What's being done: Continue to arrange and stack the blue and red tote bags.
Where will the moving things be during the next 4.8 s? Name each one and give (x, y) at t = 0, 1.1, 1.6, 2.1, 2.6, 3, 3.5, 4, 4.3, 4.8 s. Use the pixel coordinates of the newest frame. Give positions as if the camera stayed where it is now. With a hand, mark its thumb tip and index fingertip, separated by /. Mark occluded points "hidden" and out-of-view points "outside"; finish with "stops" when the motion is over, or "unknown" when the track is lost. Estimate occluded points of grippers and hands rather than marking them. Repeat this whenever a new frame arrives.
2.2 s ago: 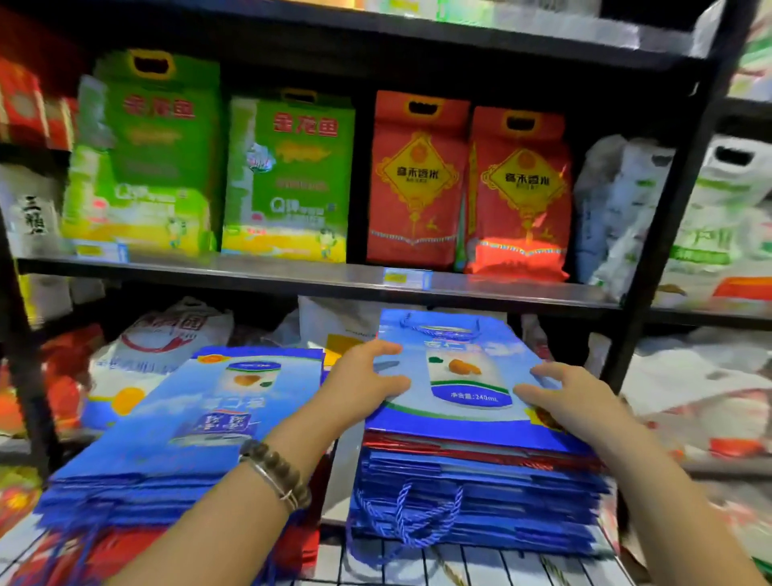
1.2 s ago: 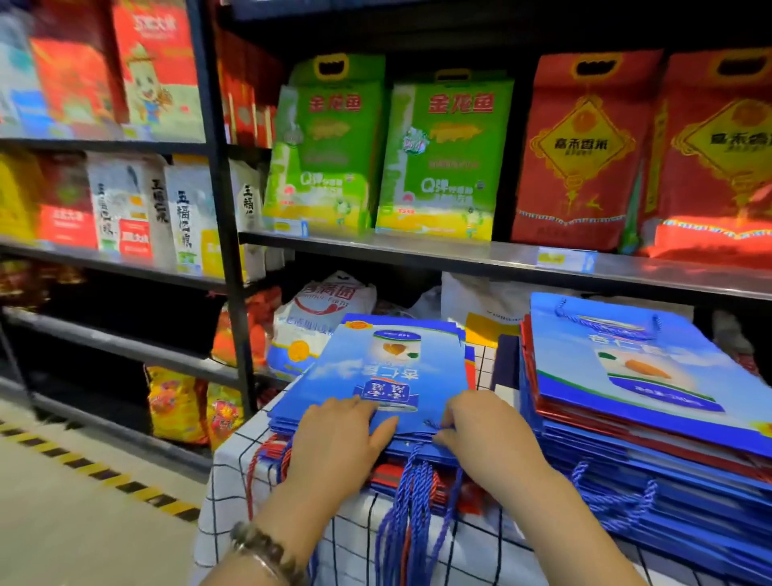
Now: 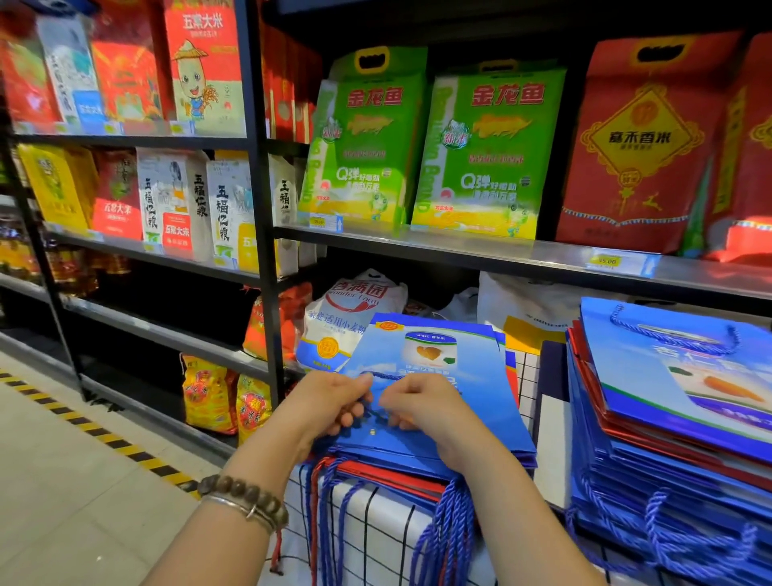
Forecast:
blue paper tote bag with rope handles: (425, 384) (423, 383) (422, 379) (423, 380) (423, 378) (428, 378) (430, 380) (419, 315) (405, 368) (408, 379)
left hand: (374, 374)/(371, 403) (371, 406)/(365, 409) (377, 385)/(402, 383) (380, 401)/(404, 408) (390, 390)/(399, 380) (393, 387)/(367, 396) (363, 356)/(361, 380) (386, 348)/(398, 321) (395, 391)/(398, 384) (406, 405)/(389, 410)
right hand: (378, 401)/(381, 404) (388, 441)/(388, 418) (399, 405)/(420, 436) (401, 402)/(427, 427) (403, 401)/(432, 429) (392, 421)/(417, 448) (408, 392)/(407, 388) (479, 362)/(480, 366) (452, 388)/(456, 411) (392, 460)/(406, 495)

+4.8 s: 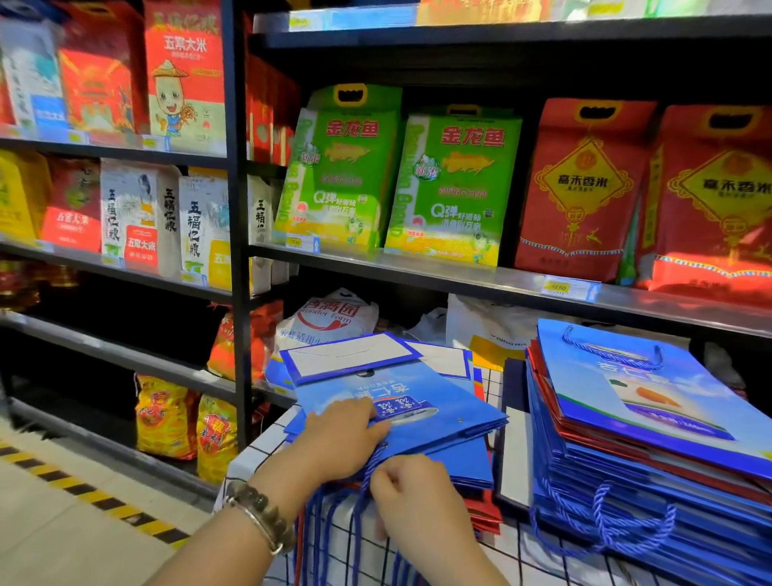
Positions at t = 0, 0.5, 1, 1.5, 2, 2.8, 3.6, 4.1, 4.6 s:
blue paper tote bag with rope handles: (386, 394) (389, 398) (389, 401) (383, 397) (384, 398) (377, 398) (380, 405) (398, 388) (412, 291)
left hand: (385, 418)/(369, 424) (381, 422)/(373, 420) (361, 379)/(360, 386) (434, 414)/(418, 429) (447, 436)/(436, 447) (434, 437)/(407, 459) (428, 429)/(404, 442) (290, 363)/(309, 349) (325, 310)/(324, 309)
right hand: (376, 468)/(390, 501) (410, 419)/(391, 462) (440, 338)/(453, 356) (444, 363)/(440, 386) (433, 451)/(431, 436) (424, 444)/(422, 442) (426, 477)/(445, 444) (469, 446)/(459, 431) (510, 297)/(556, 246)

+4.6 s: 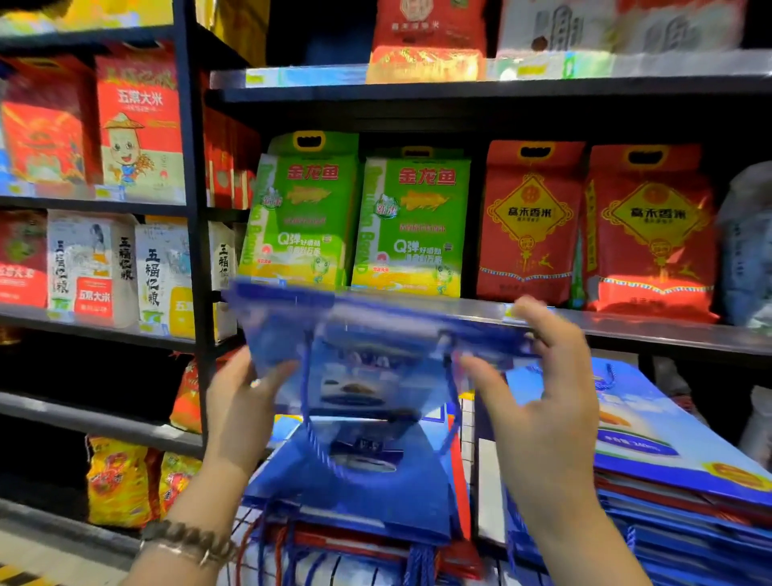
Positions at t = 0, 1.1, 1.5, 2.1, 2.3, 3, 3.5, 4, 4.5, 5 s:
blue paper tote bag with rope handles: (374, 350) (618, 389) (609, 408) (623, 416) (593, 408) (592, 407) (603, 408) stops
left hand: (293, 363)/(292, 363) (540, 399)/(536, 370) (543, 398)/(542, 402) (598, 379)/(576, 352) (612, 430)/(587, 398) (593, 393)/(582, 382) (356, 460)/(339, 472) (298, 497)/(325, 466) (283, 511)/(295, 480) (314, 480)/(302, 513)
right hand: (464, 350)/(500, 300) (712, 414)/(714, 422) (719, 435)/(737, 421) (676, 389)/(676, 368) (610, 421)/(617, 440) (608, 409)/(641, 434) (396, 476)/(397, 457) (346, 531)/(356, 485) stops

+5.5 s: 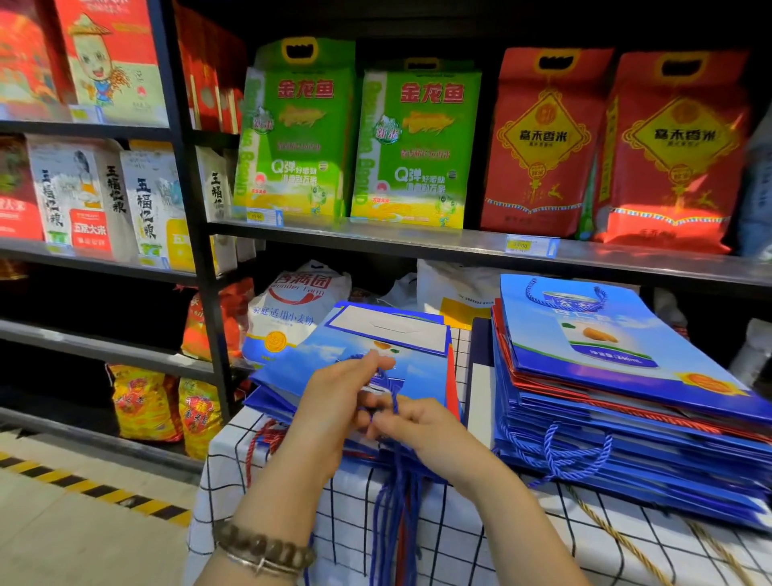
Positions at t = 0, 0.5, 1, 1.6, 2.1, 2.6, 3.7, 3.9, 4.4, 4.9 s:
blue paper tote bag with rope handles: (368, 372) (355, 380) (353, 381) (350, 386) (353, 382) (356, 375) (362, 381) (366, 363) (363, 279) (366, 373)
left hand: (378, 353)/(397, 365) (381, 406)/(369, 435) (372, 382)/(378, 393) (370, 442)/(369, 431) (366, 410)/(352, 420) (391, 433)/(373, 438) (376, 388)/(353, 400) (364, 399)/(353, 379) (331, 337)/(338, 341) (379, 410)/(391, 442)
right hand: (371, 418)/(364, 438) (382, 349)/(377, 366) (375, 427)/(383, 440) (370, 443)/(394, 454) (384, 422)/(385, 436) (391, 417)/(395, 446) (404, 475)/(381, 432) (424, 421)/(400, 395) (377, 391)/(390, 357) (412, 391)/(411, 375)

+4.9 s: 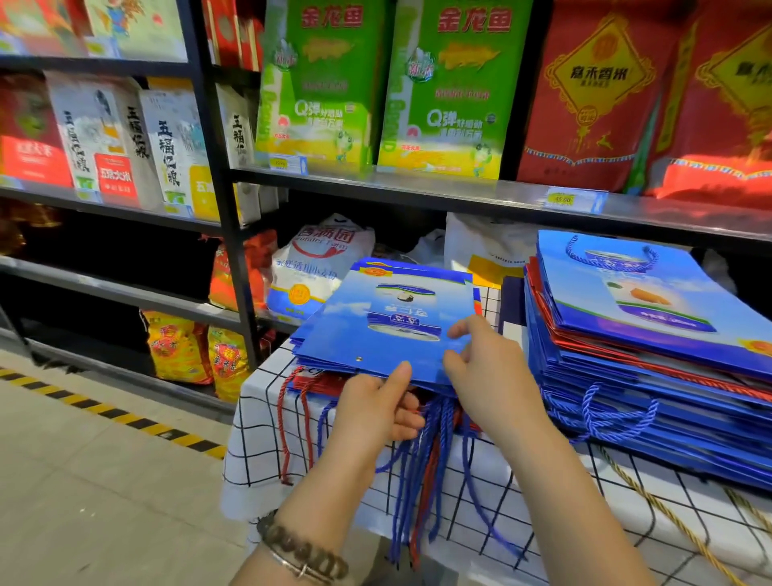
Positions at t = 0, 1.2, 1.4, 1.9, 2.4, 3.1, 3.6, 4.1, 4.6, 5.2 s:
blue paper tote bag with rope handles: (398, 324) (403, 320) (406, 322) (415, 326) (418, 326) (416, 324) (419, 326) (390, 317) (458, 218) (662, 287)
left hand: (409, 362)/(420, 394) (415, 358)/(412, 373) (401, 347)/(395, 360) (390, 354)/(382, 361) (393, 351)/(368, 375) (387, 352)/(385, 368) (359, 324)/(354, 350) (333, 322)/(346, 314) (373, 227)/(388, 211) (578, 269)/(556, 280)
right hand: (445, 345)/(444, 329) (411, 316)/(416, 344) (398, 318)/(396, 336) (400, 381)/(391, 358) (403, 356)/(397, 354) (393, 382)/(397, 414) (396, 413)/(397, 377) (421, 321)/(417, 322) (561, 230)/(581, 195) outside

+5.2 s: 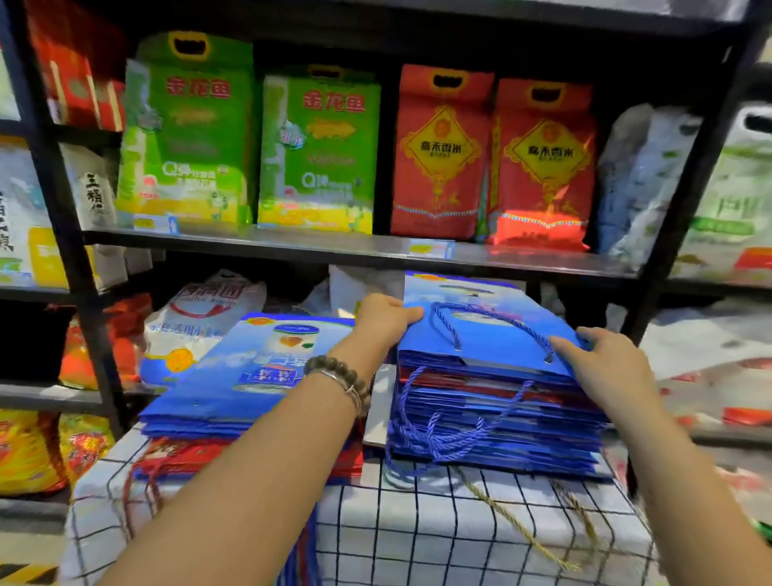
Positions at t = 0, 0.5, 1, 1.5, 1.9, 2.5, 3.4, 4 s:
blue paper tote bag with rope handles: (482, 320) (480, 320) (468, 334) (465, 320) stops
blue paper tote bag with rope handles: (265, 372) (265, 372) (265, 372) (265, 372) (265, 372) (255, 398) (220, 404) (264, 396)
left hand: (422, 311)/(403, 323) (464, 298)/(449, 285) (484, 373)/(468, 367) (380, 336)/(379, 315) (262, 408)/(248, 415) (263, 426)/(245, 412) (239, 489)/(217, 527) (209, 432)/(204, 435)
right hand: (551, 334)/(571, 337) (517, 311)/(524, 301) (485, 357)/(490, 355) (472, 304)/(489, 258) (307, 413)/(320, 415) (283, 455)/(282, 480) (288, 337)/(262, 344) (214, 461)/(226, 429)

